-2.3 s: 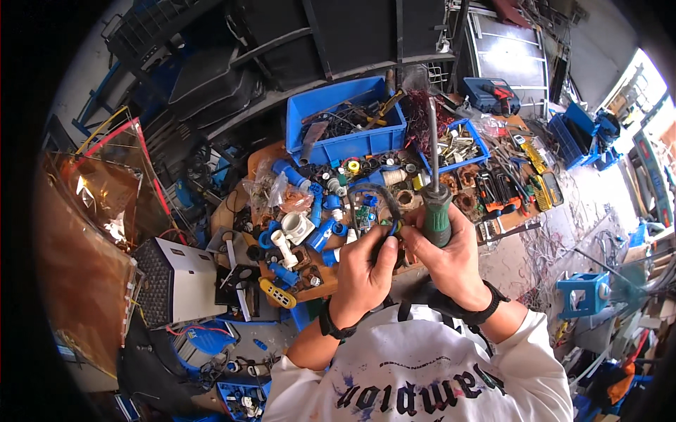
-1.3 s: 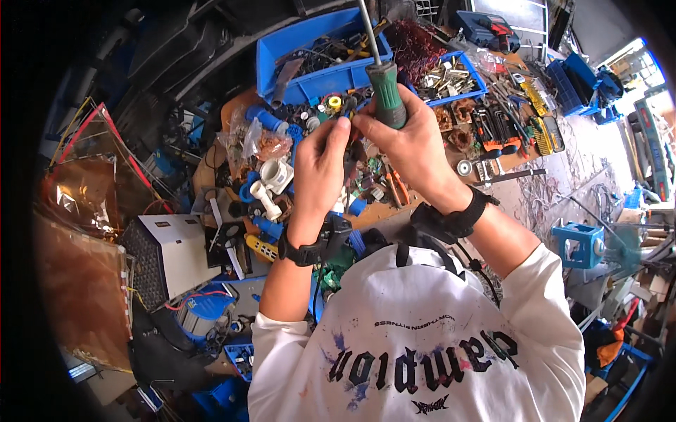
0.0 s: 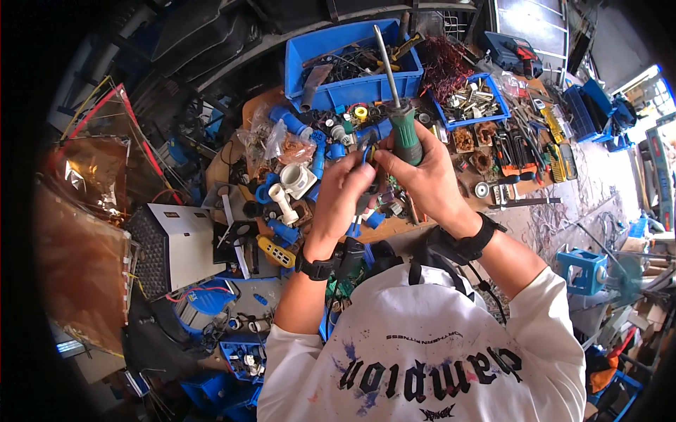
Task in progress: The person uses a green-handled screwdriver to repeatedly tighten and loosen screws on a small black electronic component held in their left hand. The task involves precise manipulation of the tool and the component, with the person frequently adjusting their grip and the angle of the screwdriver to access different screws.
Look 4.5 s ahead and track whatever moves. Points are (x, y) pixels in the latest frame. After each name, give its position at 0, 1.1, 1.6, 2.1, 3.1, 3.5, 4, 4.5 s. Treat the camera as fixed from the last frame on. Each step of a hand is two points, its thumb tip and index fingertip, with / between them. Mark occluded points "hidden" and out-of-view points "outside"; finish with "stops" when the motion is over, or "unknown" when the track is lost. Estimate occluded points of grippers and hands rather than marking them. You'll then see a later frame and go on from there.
green-handled screwdriver: (400, 113) (445, 206) (452, 228) (448, 244) (395, 253) (396, 247) (396, 248) (394, 253)
black electrical component with colored wires: (364, 175) (312, 182) (300, 192) (302, 207) (307, 230) (312, 224) stops
left hand: (370, 166)/(382, 167) (339, 189)/(321, 154) (320, 204)/(305, 164) (331, 216)/(313, 185) (340, 232)/(316, 210) (343, 223)/(322, 206) (344, 219)/(323, 203) (346, 216)/(322, 201)
right hand: (382, 155)/(389, 145) (459, 244)/(457, 215) (463, 261)/(462, 233) (463, 276)/(462, 243) (422, 292)/(420, 250) (422, 285)/(419, 243) (423, 284)/(417, 249) (428, 272)/(407, 256)

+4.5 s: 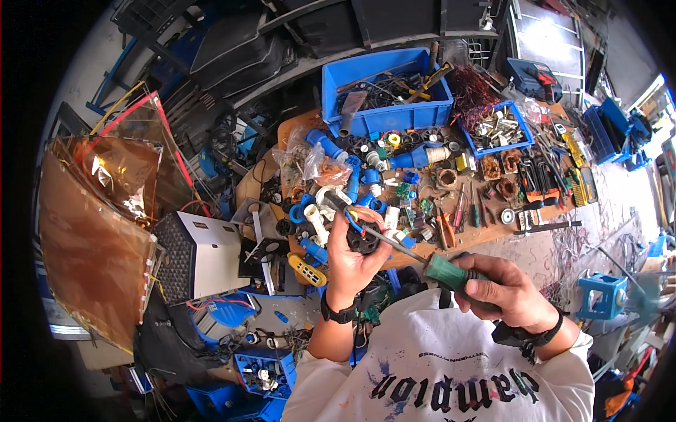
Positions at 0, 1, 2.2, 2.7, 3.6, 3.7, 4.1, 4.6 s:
green-handled screwdriver: (436, 268) (428, 264) (496, 255) (543, 239) (557, 234) (558, 233) (560, 230) (565, 235)
black electrical component with colored wires: (362, 238) (359, 236) (438, 244) (497, 237) (514, 220) (515, 219) (508, 217) (516, 219)
left hand: (390, 234)/(371, 220) (384, 229)/(367, 222) (455, 241)/(442, 228) (508, 236)/(499, 224) (526, 220)/(519, 206) (526, 219)/(519, 206) (519, 216)/(513, 206) (526, 217)/(522, 208)
right hand: (467, 284)/(446, 272) (452, 288)/(439, 273) (518, 267)/(501, 261) (564, 243)/(547, 243) (573, 242)/(561, 245) (574, 241)/(562, 244) (574, 239)/(564, 244) (578, 243)/(569, 250)

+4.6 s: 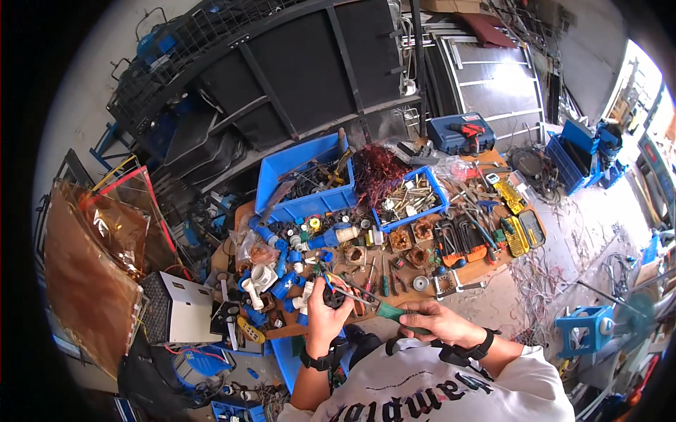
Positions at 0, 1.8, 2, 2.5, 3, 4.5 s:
green-handled screwdriver: (386, 310) (393, 309) (394, 309) (399, 308) (401, 304) (388, 310)
black electrical component with colored wires: (334, 296) (338, 294) (338, 292) (344, 290) (349, 290) (330, 298)
right hand: (402, 317)/(398, 324) (408, 324)/(400, 319) (409, 326)/(400, 314) (414, 323)/(406, 311) (418, 323)/(412, 309) (415, 332)/(404, 302)

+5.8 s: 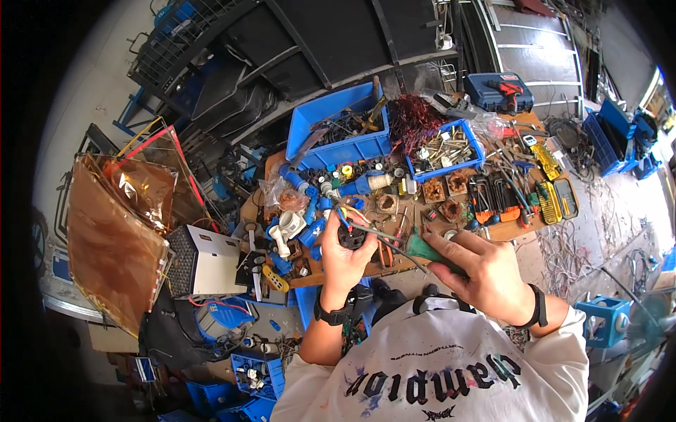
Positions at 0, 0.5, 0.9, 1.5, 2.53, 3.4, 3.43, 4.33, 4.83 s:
green-handled screwdriver: (415, 245) (412, 243) (414, 239) (419, 236) (329, 251) (306, 254) (305, 252) (284, 243) (282, 240)
black electrical component with colored wires: (352, 235) (349, 234) (350, 233) (351, 230) (303, 250) (282, 253) (282, 254) (260, 248) (258, 247)
left hand: (373, 233)/(359, 224) (371, 231)/(358, 220) (372, 230)/(358, 220) (374, 225)/(359, 215) (316, 248)/(302, 240) (293, 251)/(283, 248) (293, 251)/(283, 247) (269, 246)/(261, 240) (267, 243)/(258, 240)
right hand: (436, 271)/(433, 238) (430, 267)/(439, 237) (436, 265)/(437, 233) (437, 258)/(447, 230) (343, 254)/(341, 245) (318, 265)/(317, 245) (320, 264)/(316, 243) (298, 258)/(297, 226) (297, 251)/(292, 224)

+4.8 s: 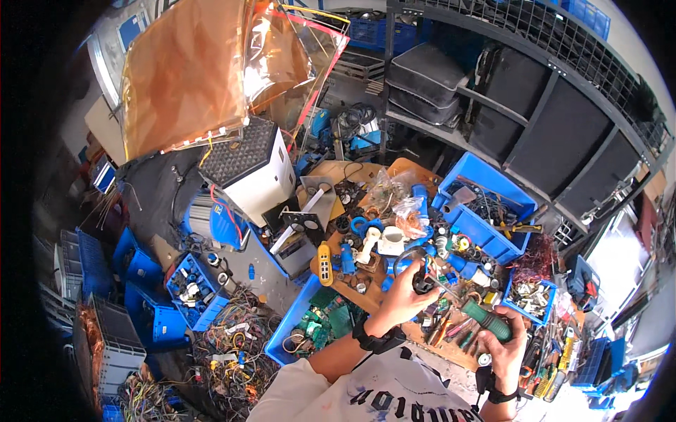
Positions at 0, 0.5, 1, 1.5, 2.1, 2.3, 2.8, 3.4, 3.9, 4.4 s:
green-handled screwdriver: (471, 309) (470, 311) (471, 316) (473, 320) (507, 335) (536, 348) (561, 374) (571, 380) (567, 388) (568, 392)
black electrical component with colored wires: (425, 282) (424, 283) (425, 287) (431, 292) (465, 306) (497, 321) (534, 349) (552, 351) (557, 357) (558, 360)
left hand: (439, 289)/(433, 277) (437, 290)/(431, 279) (439, 296)/(432, 284) (443, 300)/(437, 286) (479, 317)/(476, 300) (507, 331)/(505, 314) (542, 355)/(540, 338) (557, 358)/(558, 340) (563, 365)/(561, 347) (562, 368)/(561, 350)
right hand: (481, 332)/(499, 310) (478, 334)/(493, 317) (483, 336)/(495, 322) (486, 338)/(498, 322) (514, 361)/(535, 347) (538, 374)/(561, 362) (555, 400)/(578, 393) (560, 408)/(583, 401) outside/(568, 411) outside/(565, 419)

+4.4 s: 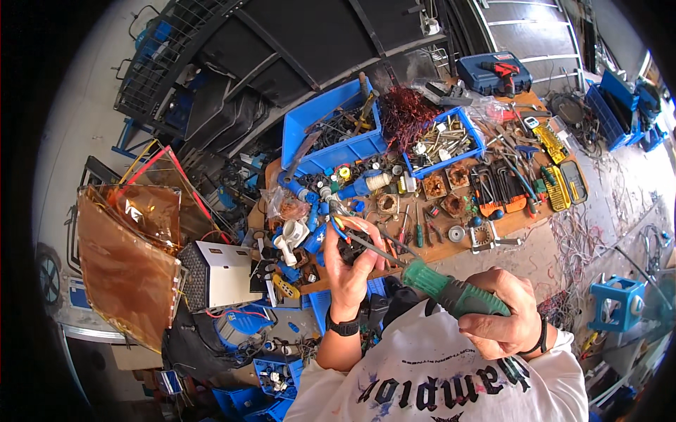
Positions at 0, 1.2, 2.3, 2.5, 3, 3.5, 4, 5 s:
black electrical component with colored wires: (353, 247) (347, 257) (339, 264) (342, 264) (347, 258) (349, 258) (342, 258) (341, 269)
left hand: (376, 249)/(361, 226) (367, 256)/(350, 238) (361, 263)/(346, 247) (363, 262)/(348, 245) (369, 253)/(350, 239) (374, 253)/(356, 238) (365, 253)/(345, 241) (363, 263)/(344, 252)
right hand: (458, 328)/(456, 319) (453, 324)/(458, 295) (452, 314)/(455, 306) (457, 309)/(462, 292) (460, 301)/(472, 278) (476, 316)/(490, 267) (458, 314)/(459, 298) (451, 316)/(466, 272)

